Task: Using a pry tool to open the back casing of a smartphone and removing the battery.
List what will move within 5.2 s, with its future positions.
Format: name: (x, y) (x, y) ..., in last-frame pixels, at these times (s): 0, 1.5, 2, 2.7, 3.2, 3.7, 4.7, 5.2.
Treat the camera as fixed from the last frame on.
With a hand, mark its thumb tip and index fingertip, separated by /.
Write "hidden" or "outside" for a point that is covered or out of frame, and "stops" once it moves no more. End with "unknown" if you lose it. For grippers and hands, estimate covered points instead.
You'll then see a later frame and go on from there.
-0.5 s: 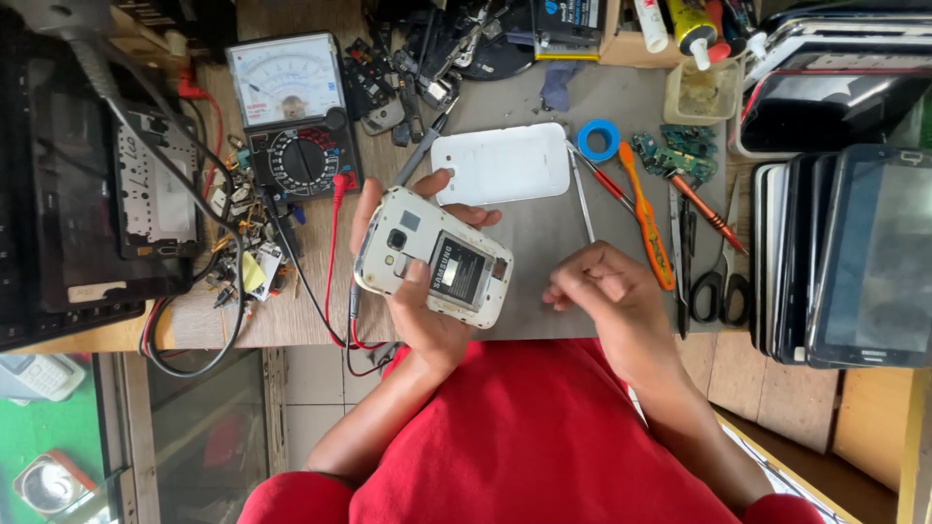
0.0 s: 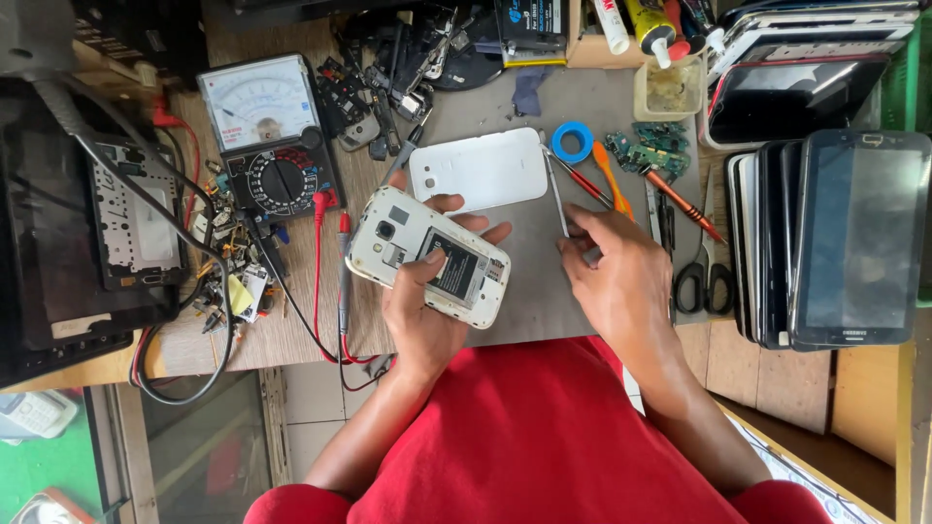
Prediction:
white smartphone with open back: (430, 258) (436, 256) (438, 254) (475, 281) (482, 280) (476, 287) (442, 273) (444, 278)
black and silver phone battery: (453, 268) (452, 262) (446, 254) (486, 285) (492, 281) (545, 221) (493, 166) (490, 160)
thin metal pry tool: (556, 196) (571, 330) (549, 379) (551, 292) (553, 290) (611, 227) (520, 162) (527, 151)
left hand: (441, 260)/(403, 174) (438, 237)/(452, 182) (421, 229)/(434, 181) (440, 222)/(499, 207) (455, 223)/(523, 239) (441, 242)/(500, 234) (369, 226)/(458, 198) (394, 220)/(469, 208)
right hand: (566, 243)/(567, 210) (538, 330)/(542, 330) (533, 334)/(543, 363) (498, 333)/(507, 285) (525, 301)/(512, 292) (570, 212)/(575, 177) (515, 189)/(501, 172) (508, 163)/(500, 158)

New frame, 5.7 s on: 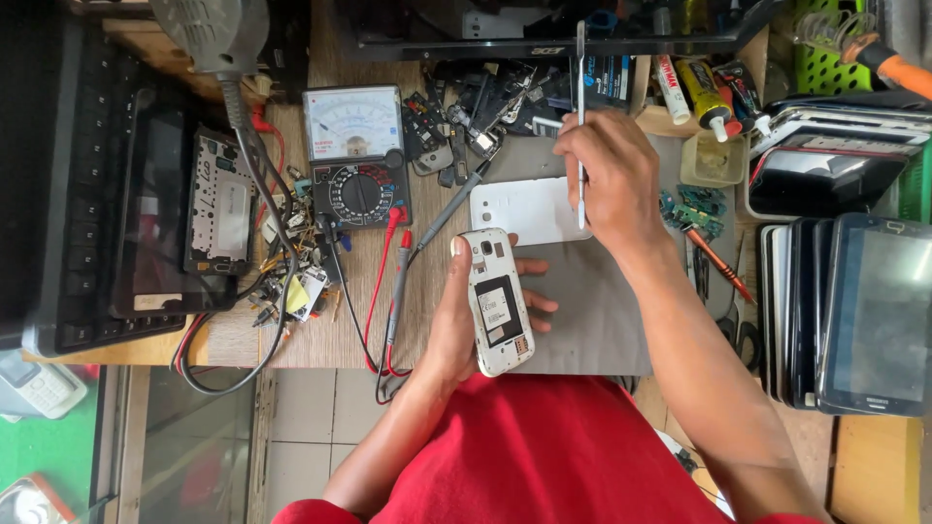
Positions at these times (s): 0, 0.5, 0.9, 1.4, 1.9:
black and silver phone battery: (553, 128) (544, 145) (528, 117) (540, 118) (540, 118)
thin metal pry tool: (581, 127) (561, 154) (543, 129) (584, 189) (690, 195)
right hand: (558, 142)/(560, 155) (559, 158)/(549, 179) (534, 133)/(537, 156) (571, 190)/(544, 186) (678, 200)/(686, 195)

